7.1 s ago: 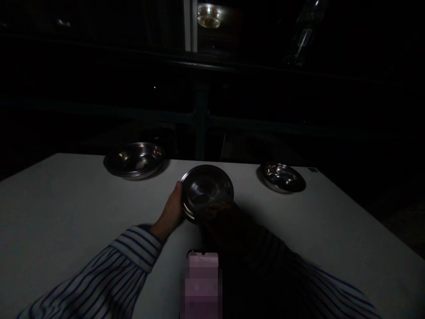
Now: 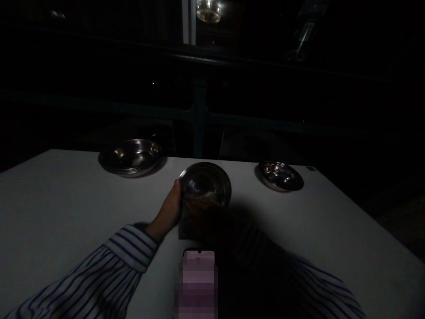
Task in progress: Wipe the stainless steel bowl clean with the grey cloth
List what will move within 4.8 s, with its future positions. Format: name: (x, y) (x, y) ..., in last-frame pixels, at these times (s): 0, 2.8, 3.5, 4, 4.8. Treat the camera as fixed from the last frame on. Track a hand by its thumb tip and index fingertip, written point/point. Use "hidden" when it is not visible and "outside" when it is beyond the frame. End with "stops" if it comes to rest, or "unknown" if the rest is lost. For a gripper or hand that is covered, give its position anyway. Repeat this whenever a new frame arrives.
grey cloth: (194, 217) (203, 213) (196, 213) (198, 212) (209, 203)
right hand: (190, 220)/(186, 205) (193, 214)/(191, 206) (195, 215)/(187, 205) (193, 218)/(186, 203) (200, 213)/(196, 210)

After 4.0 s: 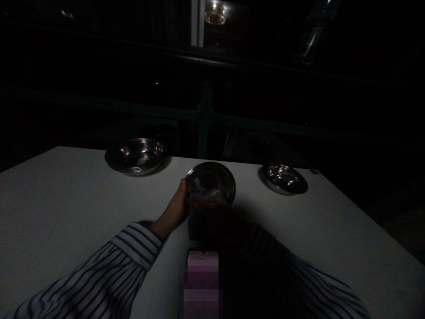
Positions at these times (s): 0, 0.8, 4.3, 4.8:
grey cloth: (202, 213) (213, 204) hidden (195, 216)
right hand: (197, 218)/(190, 203) (204, 214)/(199, 210) unknown

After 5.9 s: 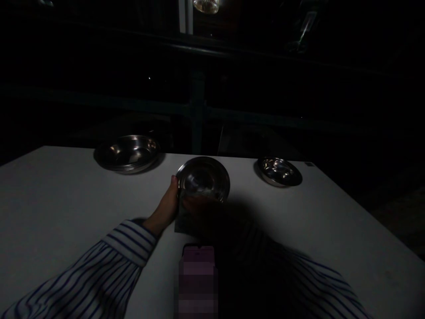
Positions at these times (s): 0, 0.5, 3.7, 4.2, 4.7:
grey cloth: (191, 209) (191, 210) (213, 200) stops
right hand: (192, 211)/(188, 208) (193, 210)/(189, 208) (204, 211)/(203, 209) (201, 210)/(198, 208) (200, 213)/(197, 213)

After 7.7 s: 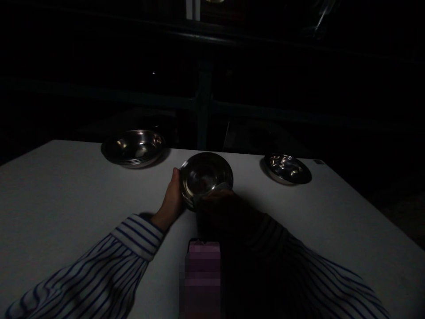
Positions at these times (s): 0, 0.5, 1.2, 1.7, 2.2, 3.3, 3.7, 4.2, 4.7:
grey cloth: (212, 199) (205, 203) (218, 195) (216, 194) (217, 195) (222, 197) (194, 209) (218, 199) (196, 207)
right hand: (204, 207)/(201, 208) (200, 214)/(193, 209) (209, 208)/(207, 208) (207, 207)/(205, 206) (208, 205)/(208, 205) (210, 208)/(211, 213) (191, 207)/(187, 203) (209, 205)/(209, 211) (193, 205)/(191, 201)

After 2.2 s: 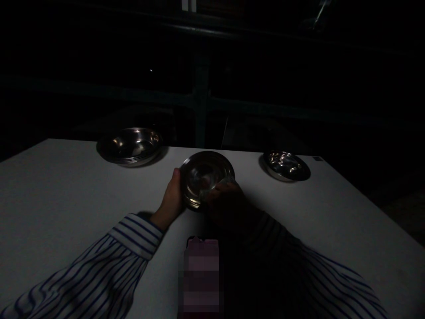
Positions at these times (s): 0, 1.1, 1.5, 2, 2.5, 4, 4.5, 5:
grey cloth: (216, 193) (220, 195) (193, 208) (217, 197) (195, 205) (207, 200) (203, 201) (212, 190)
right hand: (207, 204)/(207, 203) (208, 206)/(210, 211) (190, 205)/(185, 202) (208, 203)/(208, 209) (192, 203)/(190, 199) (201, 205)/(196, 198) (199, 206)/(192, 198) (206, 204)/(199, 199)

